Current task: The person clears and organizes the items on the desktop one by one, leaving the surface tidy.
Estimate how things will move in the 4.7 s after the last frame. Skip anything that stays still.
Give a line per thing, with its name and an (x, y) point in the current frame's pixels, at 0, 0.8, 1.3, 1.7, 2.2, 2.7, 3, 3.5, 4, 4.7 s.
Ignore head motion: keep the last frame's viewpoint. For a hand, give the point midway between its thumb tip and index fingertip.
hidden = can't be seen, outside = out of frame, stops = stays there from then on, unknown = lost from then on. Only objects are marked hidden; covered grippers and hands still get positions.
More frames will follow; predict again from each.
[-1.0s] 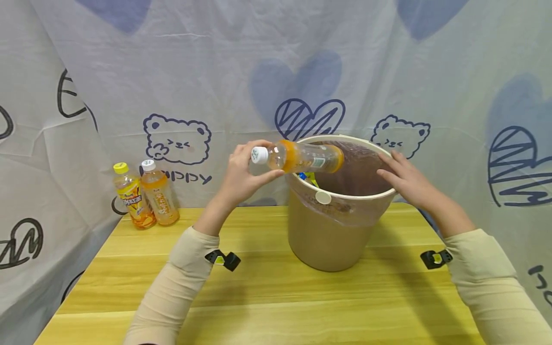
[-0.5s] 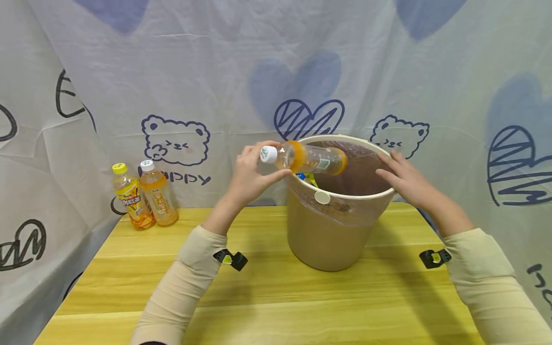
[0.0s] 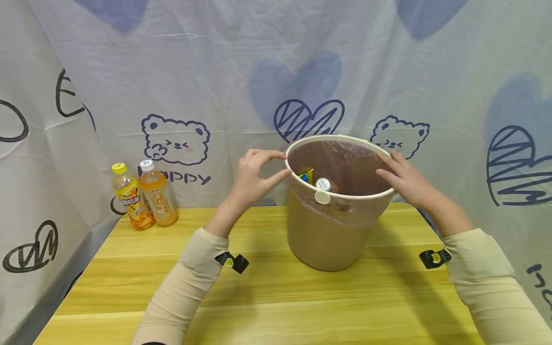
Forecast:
left hand: (286, 165) (271, 177) (246, 186) (223, 190) (192, 194) (161, 196) (153, 193) (153, 184) (155, 181) (158, 180)

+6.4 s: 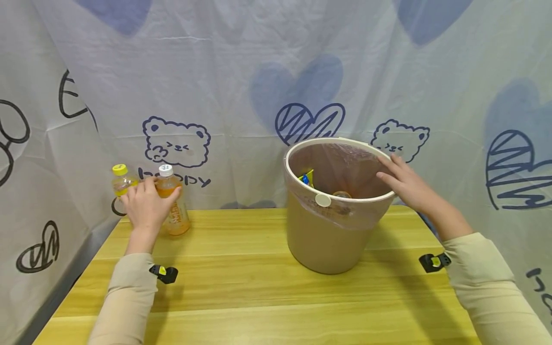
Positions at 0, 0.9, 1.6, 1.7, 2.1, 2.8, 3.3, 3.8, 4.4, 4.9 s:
orange drink bottle with white cap: (172, 202) (202, 194) (222, 183) (224, 182) (232, 173) (233, 158) (232, 148) (243, 135) (279, 146) (295, 156)
left hand: (172, 184) (200, 177) (214, 169) (215, 167) (218, 160) (212, 149) (208, 138) (218, 128) (252, 144) (268, 152)

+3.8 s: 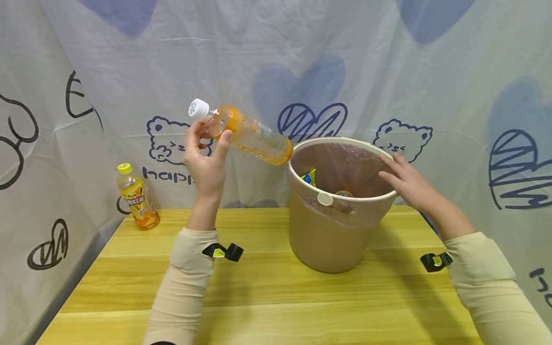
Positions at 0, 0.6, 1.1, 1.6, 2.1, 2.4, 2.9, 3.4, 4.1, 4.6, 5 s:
orange drink bottle with white cap: (246, 134) (282, 145) (297, 155) (306, 161) (314, 166) (318, 174) hidden hidden hidden hidden hidden
left hand: (221, 127) (255, 143) (271, 151) (281, 157) (288, 162) (291, 164) (290, 174) (280, 183) (248, 194) (222, 198) (197, 199)

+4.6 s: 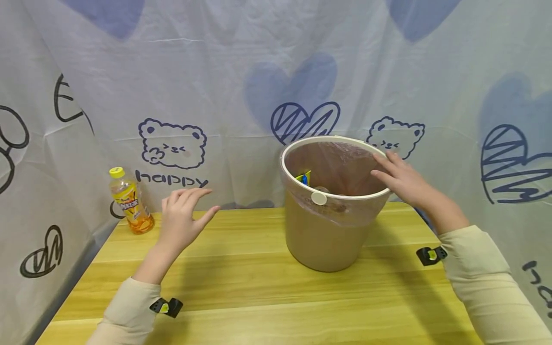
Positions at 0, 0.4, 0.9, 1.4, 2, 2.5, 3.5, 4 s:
left hand: (216, 199) (190, 200) (157, 197) (134, 193) (127, 188) (127, 184) (129, 183) (135, 188)

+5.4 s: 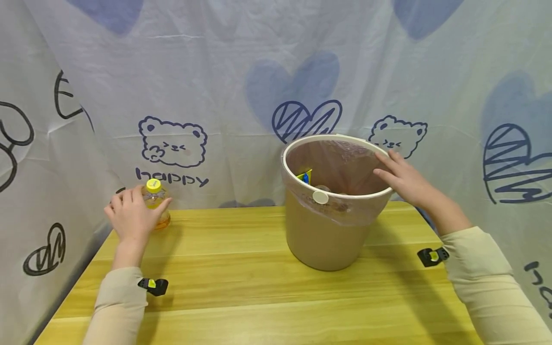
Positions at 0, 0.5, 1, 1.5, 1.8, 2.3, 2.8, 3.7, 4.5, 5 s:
iced tea bottle with yellow cap: (157, 205) (169, 201) (185, 197) (202, 195) (213, 190) (225, 178) (227, 163) (234, 141) (264, 145) (283, 155)
left hand: (161, 192) (169, 189) (183, 186) (198, 184) (206, 179) (217, 168) (215, 157) (213, 139) (242, 148) (262, 154)

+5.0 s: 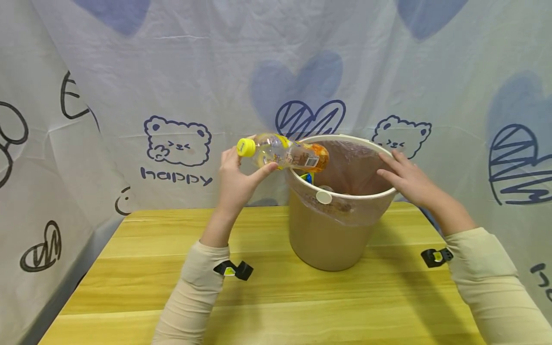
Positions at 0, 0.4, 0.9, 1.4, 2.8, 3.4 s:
iced tea bottle with yellow cap: (286, 154) (299, 158) (305, 158) (306, 160) (344, 185) (344, 185)
left hand: (266, 153) (277, 157) (285, 157) (290, 156) (302, 166) (291, 177)

